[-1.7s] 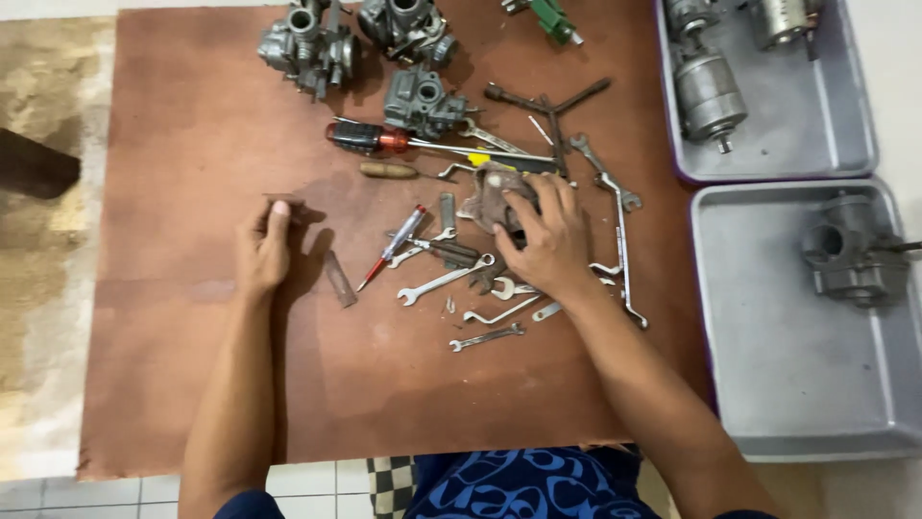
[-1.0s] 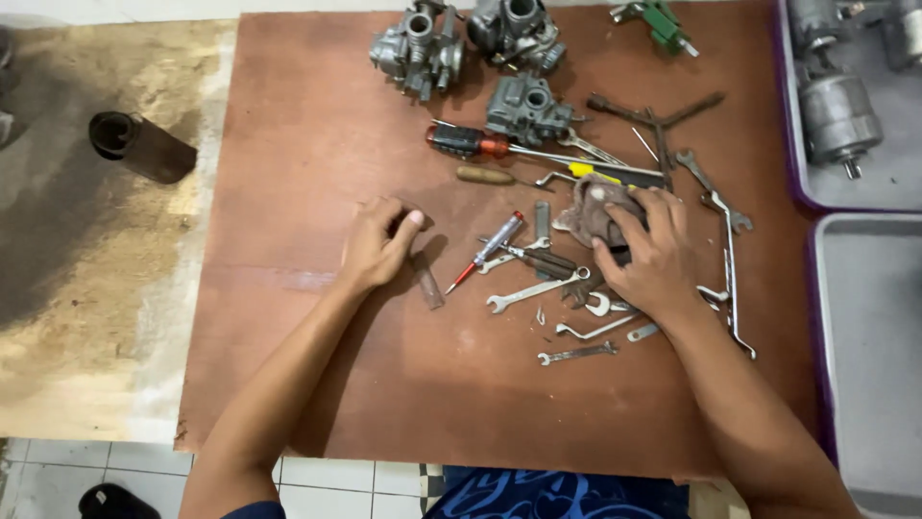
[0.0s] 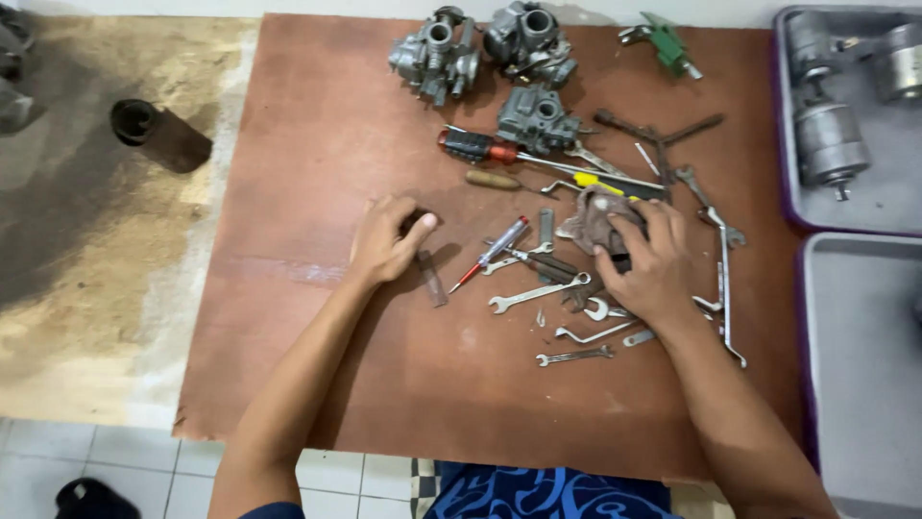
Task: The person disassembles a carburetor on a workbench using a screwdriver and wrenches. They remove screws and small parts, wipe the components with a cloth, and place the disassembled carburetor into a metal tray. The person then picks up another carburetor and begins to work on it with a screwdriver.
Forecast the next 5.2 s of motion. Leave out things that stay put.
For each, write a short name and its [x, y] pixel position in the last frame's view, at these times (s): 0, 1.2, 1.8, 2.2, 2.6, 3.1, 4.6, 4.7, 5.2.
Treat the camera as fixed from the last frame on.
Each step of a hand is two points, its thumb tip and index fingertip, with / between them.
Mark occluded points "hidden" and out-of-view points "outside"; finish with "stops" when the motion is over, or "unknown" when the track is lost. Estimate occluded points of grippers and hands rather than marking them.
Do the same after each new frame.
red and clear tester screwdriver: [491, 252] [491, 252] [491, 252] [491, 252] [491, 252] [487, 257] [513, 219] stops
flat rusty brown strip: [432, 280] [432, 280] [432, 280] [432, 280] [432, 280] [432, 280] [517, 255] stops
left hand: [437, 222]/[419, 227] [400, 207]/[419, 219] stops
right hand: [598, 247]/[609, 218] [599, 244]/[615, 223] [600, 244]/[616, 221] [602, 244]/[617, 220] [599, 239]/[618, 213] [514, 260]/[504, 235] [509, 299]/[521, 284] [514, 296]/[531, 285] [501, 317]/[508, 310]

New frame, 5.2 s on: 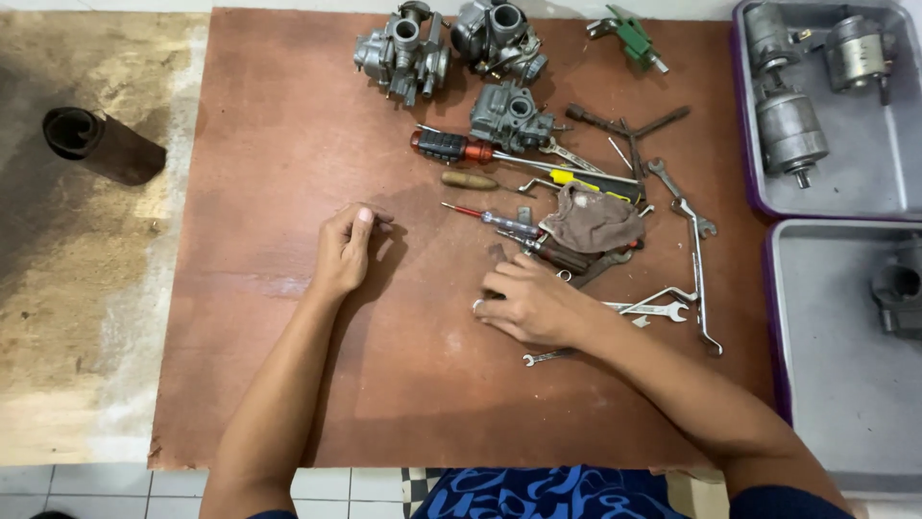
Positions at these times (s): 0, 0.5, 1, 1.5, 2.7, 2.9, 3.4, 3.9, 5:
small grey carburetor: [510, 117] [510, 117] [509, 115] [511, 115] [421, 254] [421, 253] [420, 266] stops
flat rusty brown strip: [498, 257] [509, 262] [517, 272] stops
silver combination wrench: [521, 291] [549, 276] [559, 281] stops
left hand: [367, 208]/[392, 220] [367, 208]/[391, 221] [370, 208]/[392, 223] [371, 207]/[393, 222] [349, 199]/[372, 193] stops
right hand: [479, 319]/[486, 312] [506, 298]/[516, 289] [512, 140]/[535, 103] [515, 139]/[535, 105] [436, 278]/[430, 229] [454, 283]/[433, 224] [454, 280]/[417, 241] [454, 280]/[435, 207] [462, 276]/[456, 222]

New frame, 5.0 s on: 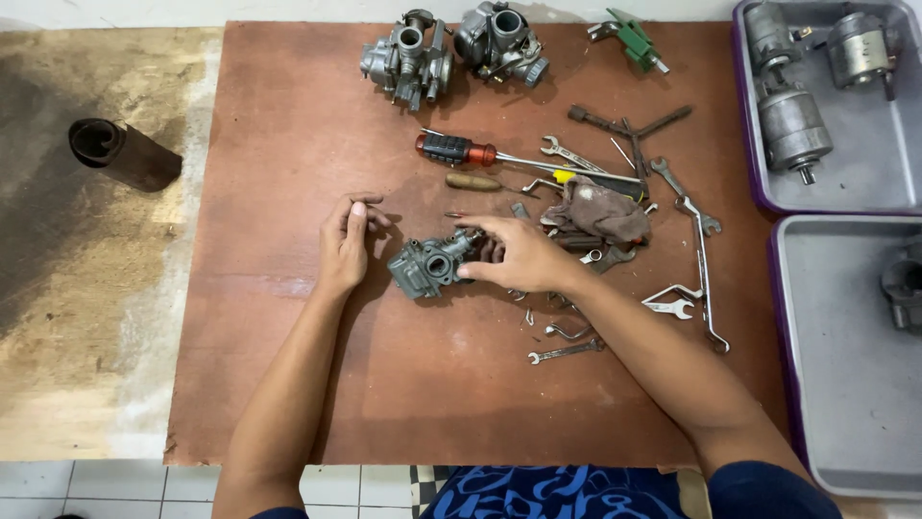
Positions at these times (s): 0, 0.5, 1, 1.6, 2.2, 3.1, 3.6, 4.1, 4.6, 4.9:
small grey carburetor: [432, 265] [430, 266] [433, 267] [438, 282] [431, 289] [406, 299] [406, 299] [406, 299] [406, 299] [407, 291]
dark-handled screwdriver: [571, 242] [571, 242] [571, 242] [571, 242] [571, 242] [546, 243] [514, 247] [463, 261] [467, 268] [469, 271]
left hand: [358, 204]/[382, 200] [358, 204]/[380, 200] [359, 206]/[381, 202] [358, 205]/[381, 201] [357, 205]/[381, 202] [377, 217]/[396, 211] [387, 251]/[413, 237] [383, 238]/[403, 244] [367, 237]/[405, 233] [404, 334]/[408, 259]
right hand: [468, 276]/[461, 223] [466, 274]/[460, 212] [465, 273]/[465, 227] [475, 276]/[458, 237] [468, 286]/[458, 255] [553, 256]/[558, 236] [517, 258]/[509, 248] [449, 294]/[448, 248] [454, 283]/[454, 257] [457, 283]/[459, 258]

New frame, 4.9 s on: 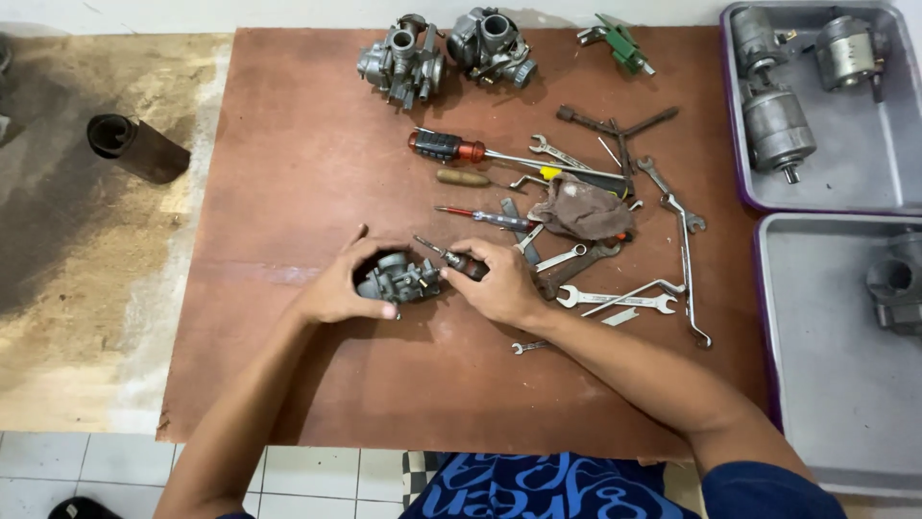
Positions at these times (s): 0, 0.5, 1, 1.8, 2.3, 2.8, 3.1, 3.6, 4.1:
small grey carburetor: [399, 280] [401, 278] [400, 268] [395, 251] stops
dark-handled screwdriver: [454, 258] [460, 262] [454, 272] [467, 250] [481, 266] stops
left hand: [396, 321]/[403, 250] [415, 310]/[408, 248] [410, 293]/[391, 241] [404, 277]/[386, 223] stops
right hand: [448, 274]/[451, 250] [451, 278]/[456, 253] [449, 287]/[449, 263] [458, 264]/[461, 245] [483, 280]/[475, 265] [482, 278]/[469, 272] [482, 282]/[470, 268] [481, 283]/[468, 269] [476, 277]/[470, 259]

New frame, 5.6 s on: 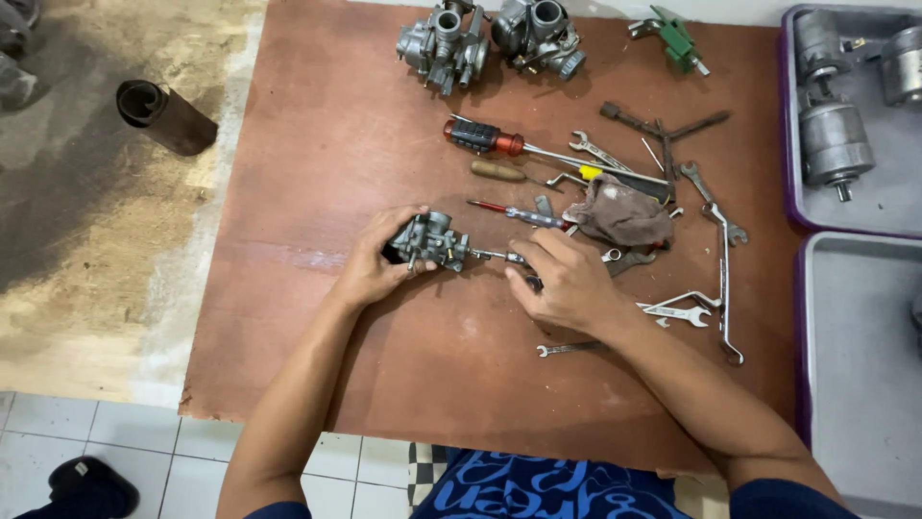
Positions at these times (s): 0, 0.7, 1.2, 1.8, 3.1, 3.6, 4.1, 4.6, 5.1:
dark-handled screwdriver: [521, 259] [520, 256] [521, 260] [519, 258] [496, 254] stops
left hand: [438, 268]/[425, 211] [439, 268]/[427, 210] [439, 267]/[427, 210] [440, 268]/[428, 210] [442, 270]/[429, 211] [441, 271]/[429, 211] [452, 285]/[421, 193] [467, 269]/[423, 194] [468, 265]/[421, 205]
right hand: [504, 266]/[512, 247] [506, 259]/[512, 251] [511, 265]/[522, 257] [501, 261]/[502, 251] [477, 259]/[477, 249] [476, 256]/[478, 246] [480, 255]/[477, 249] stops

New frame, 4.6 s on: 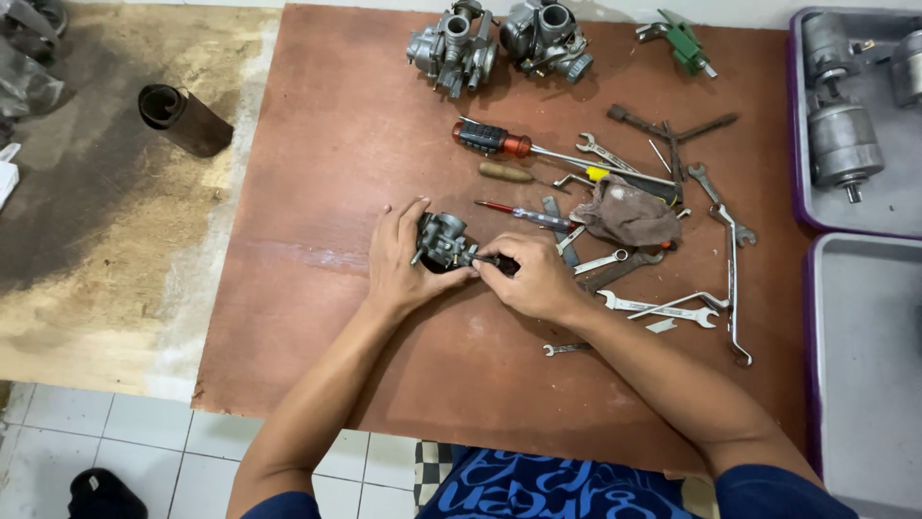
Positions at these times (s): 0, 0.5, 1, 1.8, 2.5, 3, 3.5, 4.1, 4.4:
dark-handled screwdriver: [503, 262] [504, 260] [500, 264] [498, 265] [496, 266] [505, 263] [517, 298] [518, 285] [515, 287]
right hand: [483, 264]/[482, 260] [483, 261]/[482, 258] [480, 268]/[481, 257] [478, 266]/[483, 255] [477, 267]/[482, 255] [491, 263]/[495, 257] [505, 305]/[503, 298] [506, 294]/[516, 286] [506, 299]/[508, 286]

